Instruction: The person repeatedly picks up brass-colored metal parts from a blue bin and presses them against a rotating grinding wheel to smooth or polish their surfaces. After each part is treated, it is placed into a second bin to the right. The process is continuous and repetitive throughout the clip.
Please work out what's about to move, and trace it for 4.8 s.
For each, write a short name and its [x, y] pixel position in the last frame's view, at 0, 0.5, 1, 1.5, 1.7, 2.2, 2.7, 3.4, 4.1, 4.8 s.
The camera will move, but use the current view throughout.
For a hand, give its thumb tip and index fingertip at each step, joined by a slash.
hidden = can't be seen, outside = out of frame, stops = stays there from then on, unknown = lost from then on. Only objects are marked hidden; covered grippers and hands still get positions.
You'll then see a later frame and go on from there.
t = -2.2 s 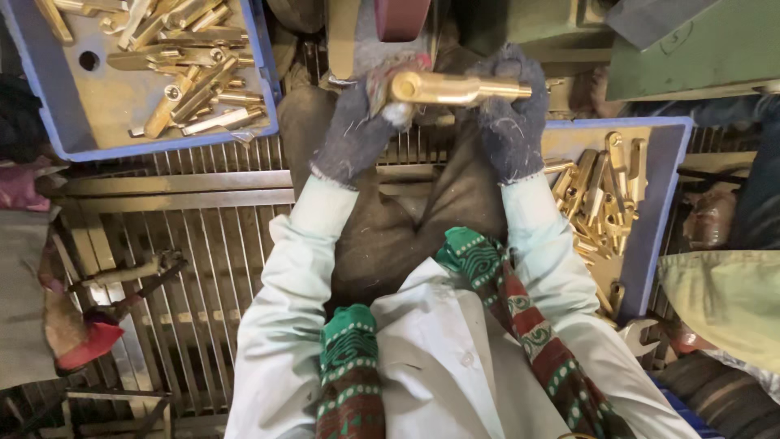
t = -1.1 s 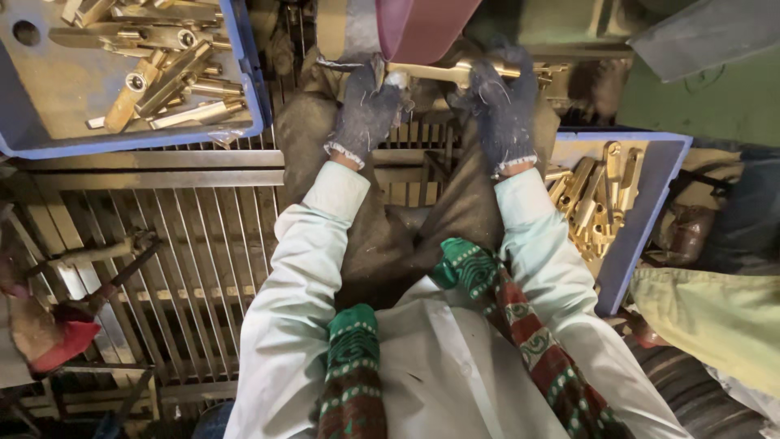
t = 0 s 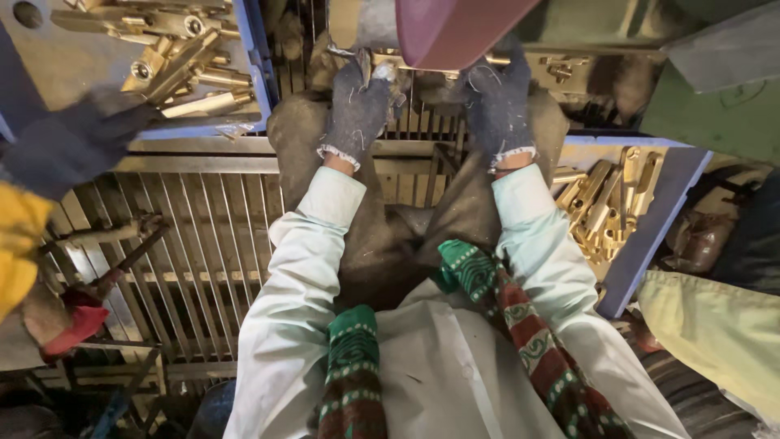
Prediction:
brass lever handle: [439, 63] [434, 139] [421, 143] [416, 117] [423, 115] [434, 172] [424, 127] [423, 91] [224, 85] [148, 38]
left hand: [386, 75]/[384, 68] [372, 133]/[370, 108] [414, 153]/[421, 113] [401, 72]/[401, 69] [402, 82]/[406, 80] [447, 189]/[438, 140] [417, 103]/[415, 76] [398, 67]/[406, 65] [123, 85]/[154, 56] [224, 107]/[249, 73]
right hand: [471, 73]/[502, 35] [449, 179]/[471, 143] [402, 187]/[419, 114] [417, 156]/[409, 132] [424, 139]/[404, 133] [425, 205]/[436, 164] [396, 189]/[416, 135] [423, 111]/[406, 108] [580, 157]/[602, 141] [567, 189]/[587, 172]

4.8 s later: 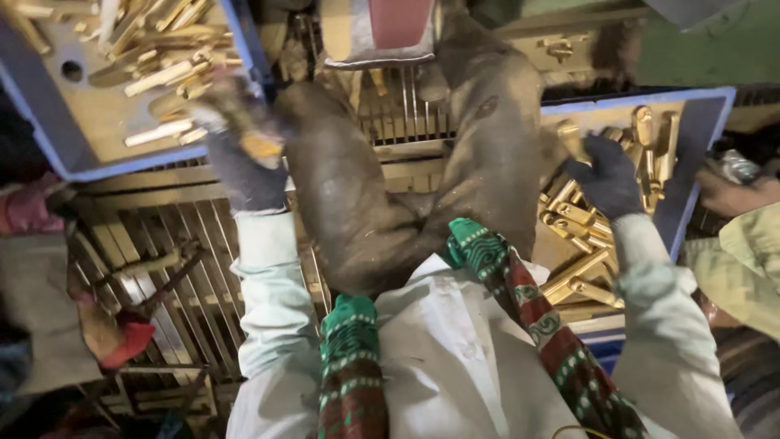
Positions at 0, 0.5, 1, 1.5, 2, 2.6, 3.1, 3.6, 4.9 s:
brass lever handle: [575, 144] [437, 142] [409, 52] [419, 42] [402, 80] [371, 31] [372, 25] [379, 41] [410, 44]
left hand: [211, 105]/[231, 74] [401, 149]/[404, 113] [358, 78]/[353, 53] [376, 57]/[365, 55] [358, 106]/[344, 61] [340, 3]/outside [344, 9]/[317, 2] [333, 44]/[321, 18] [360, 60]/[362, 58]
right hand: [567, 162]/[586, 141] [459, 185]/[467, 124] [453, 58]/[457, 25] [456, 37]/[465, 19] [440, 105]/[452, 67] [393, 73]/[392, 74] [388, 59]/[392, 75] [413, 81]/[420, 46] [438, 33]/[480, 7]

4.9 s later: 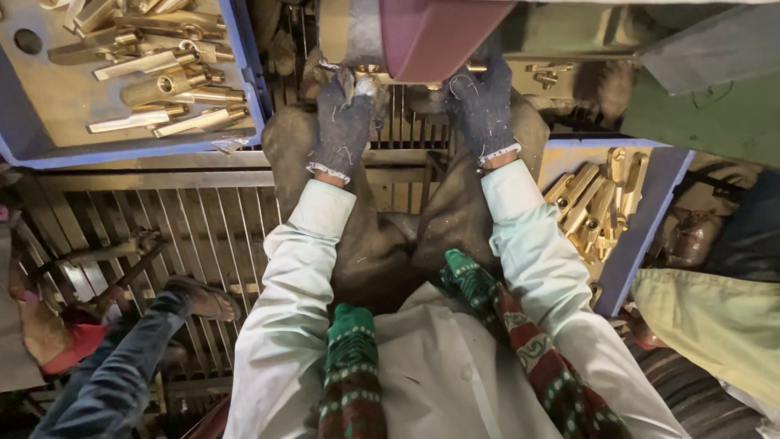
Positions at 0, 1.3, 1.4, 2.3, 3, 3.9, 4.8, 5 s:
brass lever handle: [420, 76] [446, 89] [442, 91] [441, 82] [421, 75] [425, 147] [433, 126] [424, 122]
left hand: [369, 86]/[370, 83] [402, 87]/[397, 83] [401, 88]/[399, 83] [389, 94]/[385, 87] [381, 77]/[382, 80] [413, 143]/[426, 118] [420, 87]/[431, 86] [424, 80]/[429, 76]
right hand: [451, 70]/[489, 46] [480, 96]/[494, 72] [477, 94]/[489, 74] [472, 88]/[498, 57] [451, 68]/[476, 44] [407, 195]/[417, 130] [423, 126]/[413, 140] [401, 161]/[405, 153]

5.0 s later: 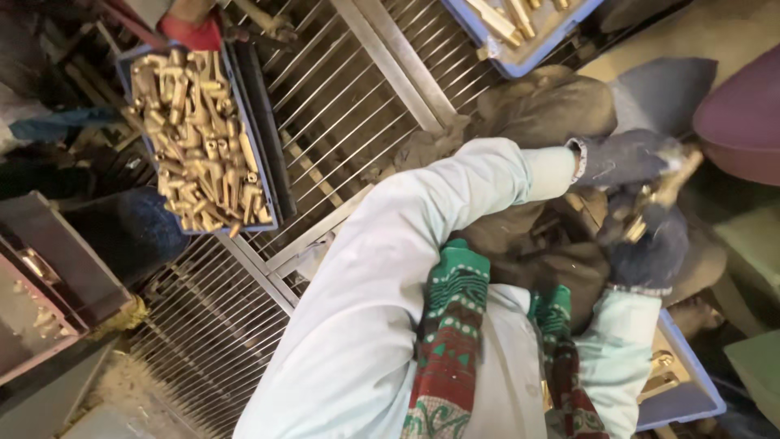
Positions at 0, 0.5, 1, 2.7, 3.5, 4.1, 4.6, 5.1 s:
brass lever handle: [659, 195] [645, 259] [653, 188] hidden hidden hidden hidden hidden
brass lever handle: hidden hidden hidden [651, 352] [690, 316] [686, 214] [675, 168] [712, 202]
left hand: [688, 166]/[682, 166] [666, 251]/[700, 209] [672, 170]/[691, 160] outside [647, 222]/[658, 199] [644, 192]/[656, 166] [652, 139]/[645, 128] [654, 172]/[667, 155]
right hand: [626, 206]/[633, 203] [577, 223]/[612, 209] [587, 206]/[636, 175] [616, 347]/[632, 362] [646, 347]/[698, 336] [710, 253]/[734, 232] [703, 194]/[726, 187] [714, 247]/[747, 236]

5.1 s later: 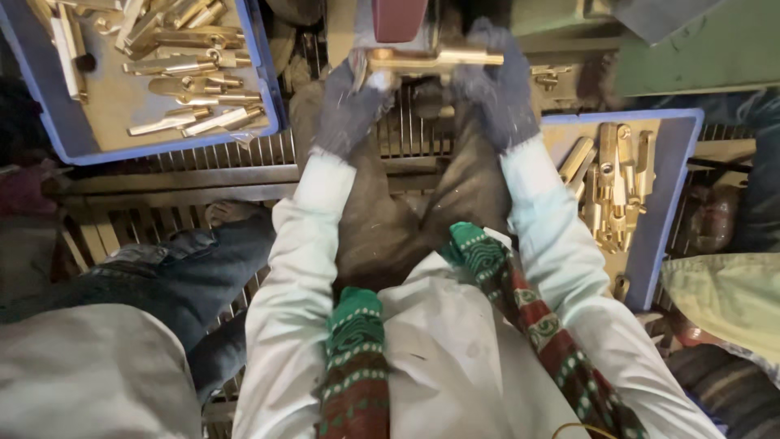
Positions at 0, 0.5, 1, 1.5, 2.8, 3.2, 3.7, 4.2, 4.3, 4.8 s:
brass lever handle: [433, 59] [386, 60] [388, 40] [387, 37] [381, 47] [382, 58] [444, 109] [422, 66] [415, 52] [412, 58]
left hand: [387, 79]/[384, 61] [365, 45]/[352, 18] [362, 13]/[353, 12] [360, 7]/outside [347, 25]/[333, 14] [354, 52]/[337, 33] [363, 124]/[347, 101] [370, 81]/[369, 52] [365, 71]/[366, 51] [369, 63]/[360, 66]
right hand: [461, 81]/[473, 53] [405, 101]/[417, 70] [401, 75]/[406, 80] [399, 76]/[412, 50] [401, 80]/[395, 84] [406, 86]/[409, 69] [476, 106]/[492, 72] [454, 71]/[468, 42] [443, 63]/[466, 29] [440, 49]/[456, 31]

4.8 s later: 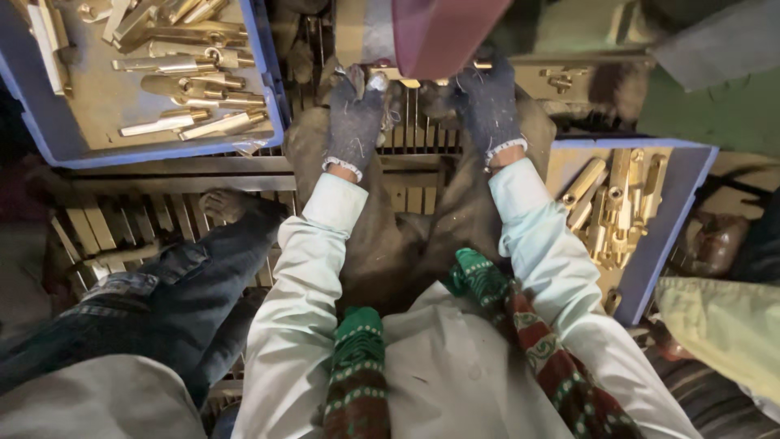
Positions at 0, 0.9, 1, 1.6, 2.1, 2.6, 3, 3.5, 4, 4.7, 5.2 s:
brass lever handle: [424, 76] [461, 161] [467, 148] [449, 94] [446, 81] [436, 87] [437, 79] [439, 137] [476, 187] [452, 134] [411, 127]
left hand: [379, 79]/[368, 79] [406, 176]/[402, 133] [417, 165]/[412, 125] [407, 86]/[405, 81] [395, 91]/[393, 84] [390, 86]/[384, 85] [385, 91]/[379, 88] [381, 152]/[380, 125] [425, 204]/[427, 147] [408, 124]/[407, 102] [406, 106]/[409, 94]
right hand: [455, 70]/[472, 47] [492, 168]/[518, 121] [500, 153]/[519, 114] [480, 91]/[488, 82] [478, 90]/[499, 63] [465, 87]/[487, 60] [468, 83]/[496, 52] [466, 157]/[497, 126] [494, 221]/[537, 169] [471, 155]/[490, 118] [406, 197]/[407, 140]

